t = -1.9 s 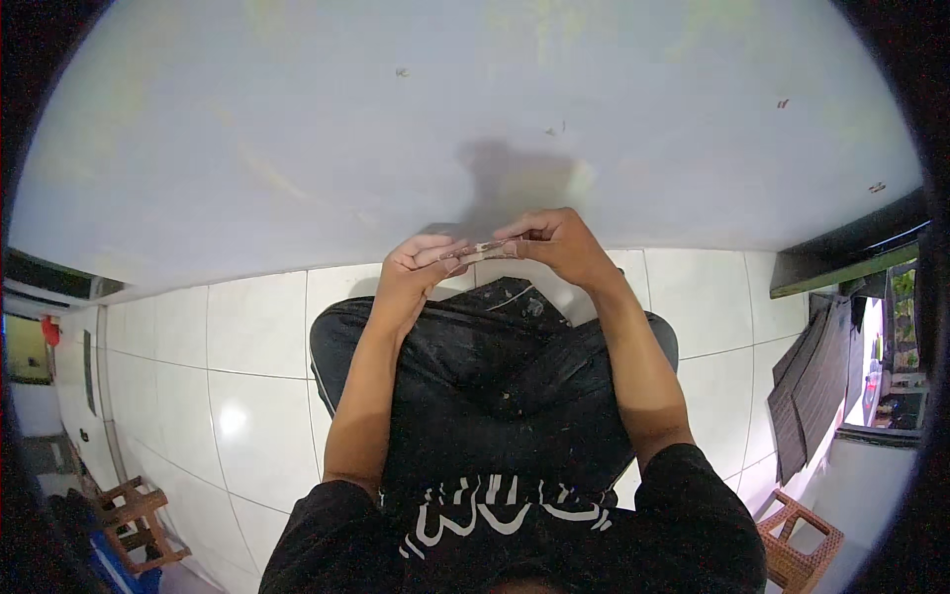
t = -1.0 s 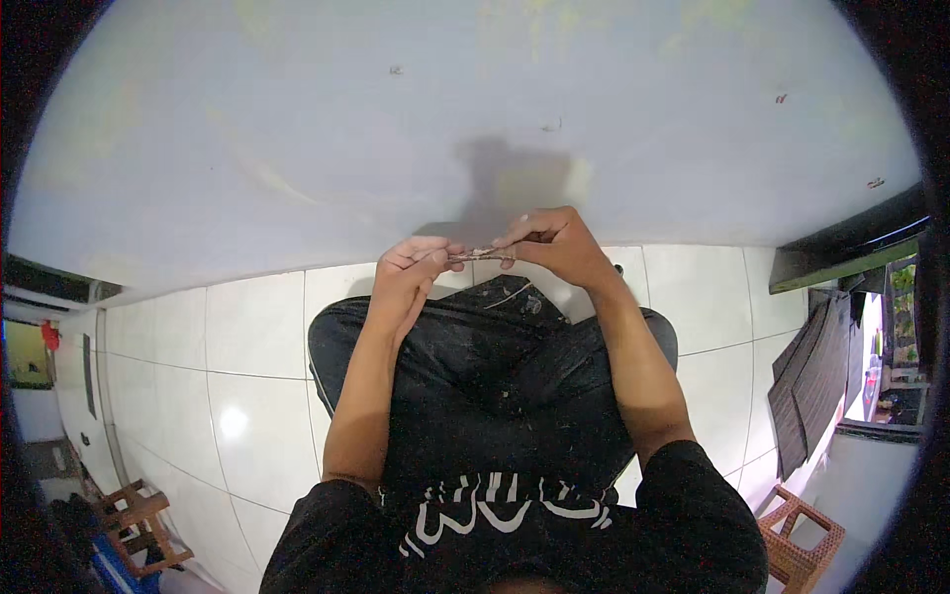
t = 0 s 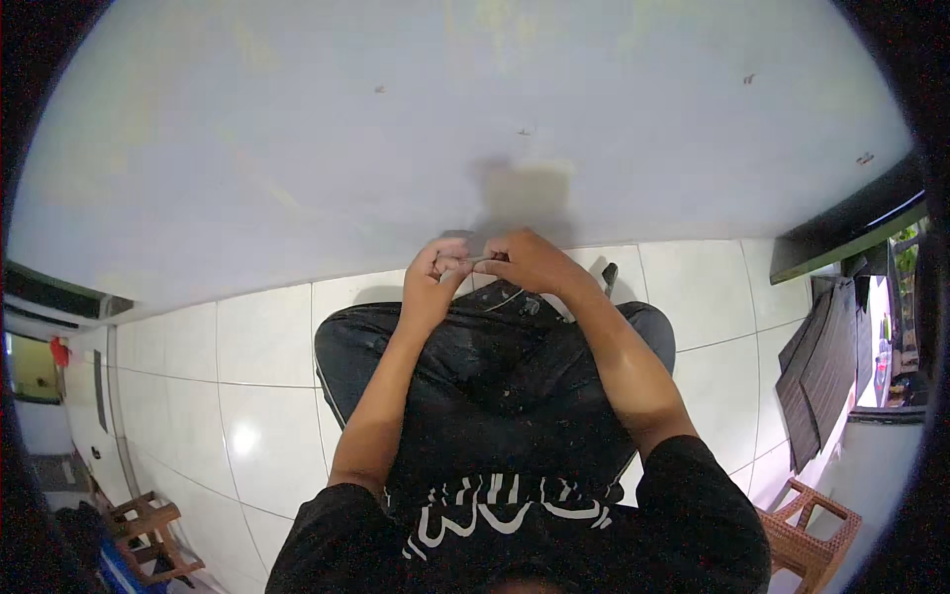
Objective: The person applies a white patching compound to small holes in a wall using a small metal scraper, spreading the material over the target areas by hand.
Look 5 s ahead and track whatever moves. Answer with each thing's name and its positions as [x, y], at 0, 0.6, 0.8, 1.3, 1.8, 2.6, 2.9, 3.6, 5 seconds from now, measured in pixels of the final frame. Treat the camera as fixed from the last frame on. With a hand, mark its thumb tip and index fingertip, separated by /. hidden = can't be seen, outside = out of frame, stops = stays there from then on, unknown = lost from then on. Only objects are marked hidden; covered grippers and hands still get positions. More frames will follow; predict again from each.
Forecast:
small thin gray scraper: [475, 261] [544, 187] [545, 175] [553, 173] [530, 192] [586, 364] [698, 300] [571, 179] [580, 199]
left hand: [467, 267]/[461, 244] [460, 257]/[467, 260] [468, 265]/[474, 271] [478, 290]/[474, 293] [485, 303]/[463, 305] [514, 261]/[499, 251] [568, 271]/[530, 259] [550, 329]/[524, 324] [552, 315]/[529, 315]
right hand: [479, 268]/[498, 267] [534, 190]/[559, 197] [536, 184]/[559, 193] [546, 181]/[574, 196] [526, 203]/[554, 211] [587, 377]/[577, 371] [706, 329]/[687, 297] [574, 184]/[597, 198] [578, 196]/[600, 204]

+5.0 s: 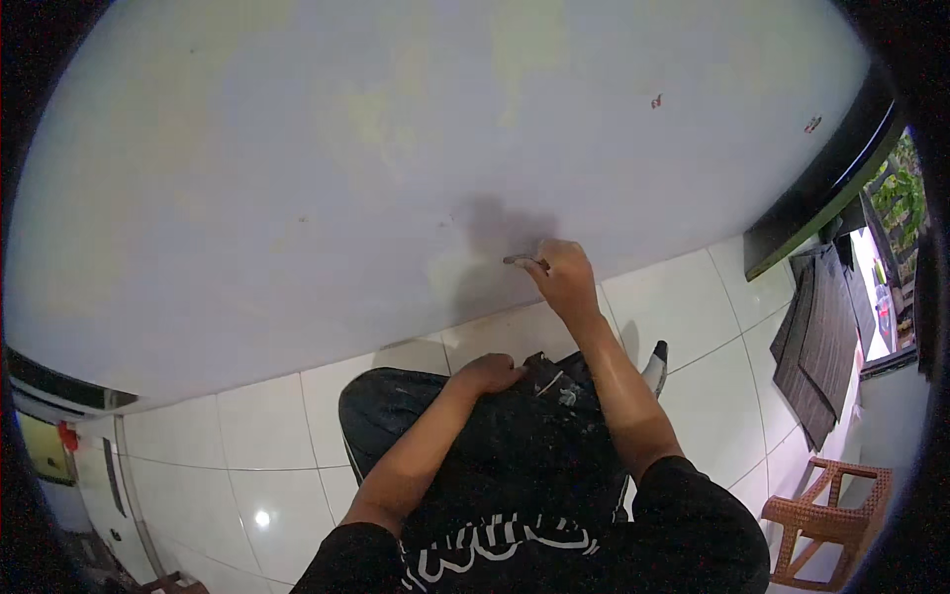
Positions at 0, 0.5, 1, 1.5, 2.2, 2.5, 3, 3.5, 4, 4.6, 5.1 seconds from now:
small thin gray scraper: [521, 261] [526, 260] [523, 255] [522, 248] [523, 246] [521, 257] [518, 249] [519, 256] [519, 265] [458, 291] [431, 280]
left hand: [524, 370]/[505, 373] [520, 367]/[501, 372] [518, 368]/[500, 370] [518, 367]/[499, 371] [520, 367]/[501, 372] [519, 370]/[500, 375] [521, 371]/[502, 372] [519, 372]/[501, 374] [520, 369]/[503, 371] [453, 294]/[472, 294] [432, 284]/[417, 299]
right hand: [518, 260]/[543, 262] [520, 255]/[547, 257] [517, 255]/[540, 253] [519, 252]/[543, 252] [520, 250]/[546, 251] [518, 254]/[538, 250] [517, 249]/[544, 253] [515, 252]/[543, 254] [515, 264]/[538, 261] [466, 304]/[473, 302] [499, 329]/[514, 329]

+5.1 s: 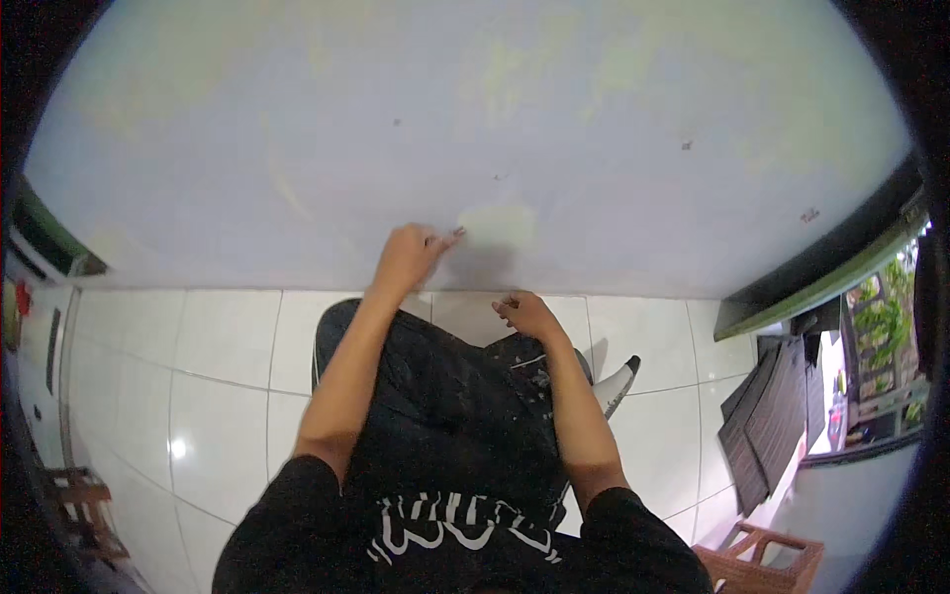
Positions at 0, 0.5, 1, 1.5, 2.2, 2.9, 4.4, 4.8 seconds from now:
left hand: [450, 239]/[430, 251] [449, 236]/[426, 251] [452, 228]/[436, 239] [461, 223]/[438, 241] [467, 223]/[440, 247] [460, 228]/[437, 245] [459, 231]/[439, 246] [449, 231]/[432, 246]
right hand: [486, 307]/[499, 313] [486, 321]/[500, 321] [487, 324]/[499, 325] [488, 326]/[500, 329] [488, 326]/[499, 329] stops

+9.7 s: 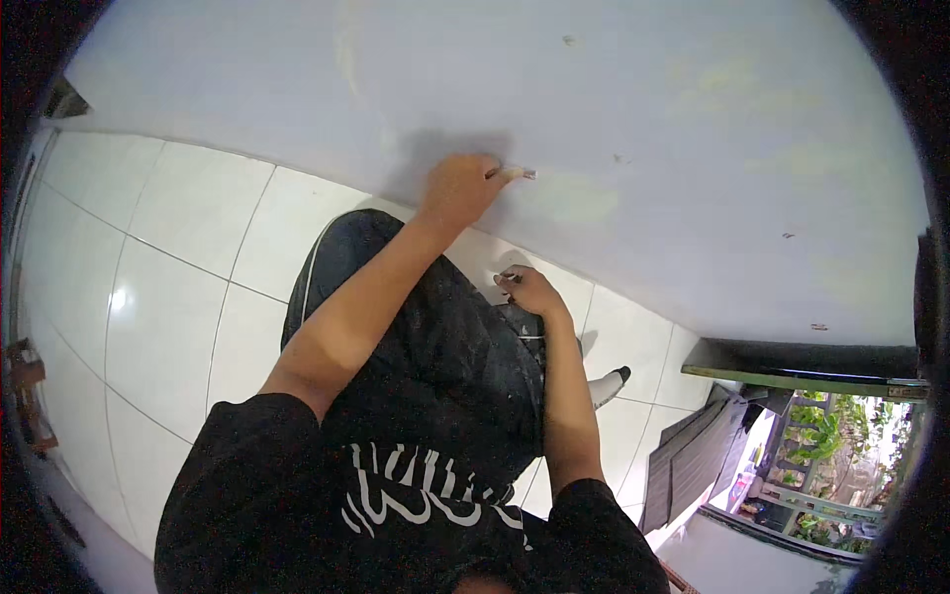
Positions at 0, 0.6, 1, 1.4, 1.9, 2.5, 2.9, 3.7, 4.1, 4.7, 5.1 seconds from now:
small thin gray scraper: [515, 172] [503, 185] [530, 158] [527, 169] [499, 177] [491, 185] [517, 166] [526, 170] [529, 163] stops
left hand: [526, 172]/[488, 183] [524, 181]/[485, 187] [532, 172]/[496, 176] [526, 183]/[492, 183] [510, 177]/[484, 180] [507, 184]/[493, 185] [521, 177]/[493, 178] [540, 175]/[498, 183] [537, 170]/[496, 180] [534, 169]/[494, 179] [534, 161]/[503, 165]
right hand: [495, 277]/[503, 281] [487, 557]/[446, 541] outside outside [557, 300]/[552, 306] [513, 294]/[518, 298] stops

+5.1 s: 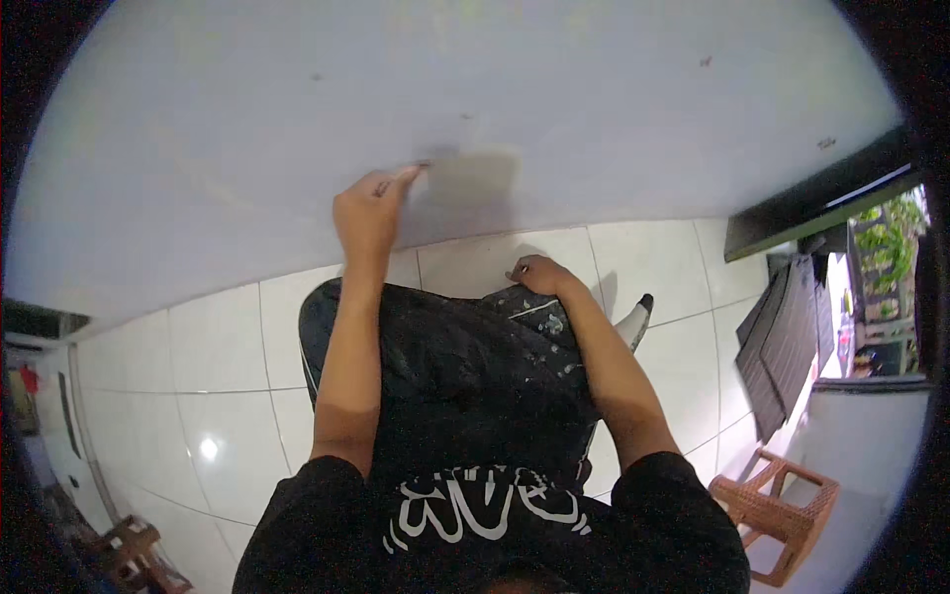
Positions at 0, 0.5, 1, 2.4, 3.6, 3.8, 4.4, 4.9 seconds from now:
small thin gray scraper: [408, 172] [389, 176] [477, 229] [444, 182] [442, 187] [449, 174] stops
left hand: [414, 170]/[397, 189] [395, 173]/[376, 203] [467, 239]/[471, 235] [451, 268]/[438, 269] [460, 278]/[444, 275] [464, 278]/[446, 278] stops
right hand: [504, 277]/[516, 277] [497, 275]/[510, 276] [474, 241]/[467, 242] [440, 194]/[464, 205] [436, 186]/[455, 209] [440, 183]/[457, 205] [441, 182]/[464, 204] [445, 177]/[470, 197]

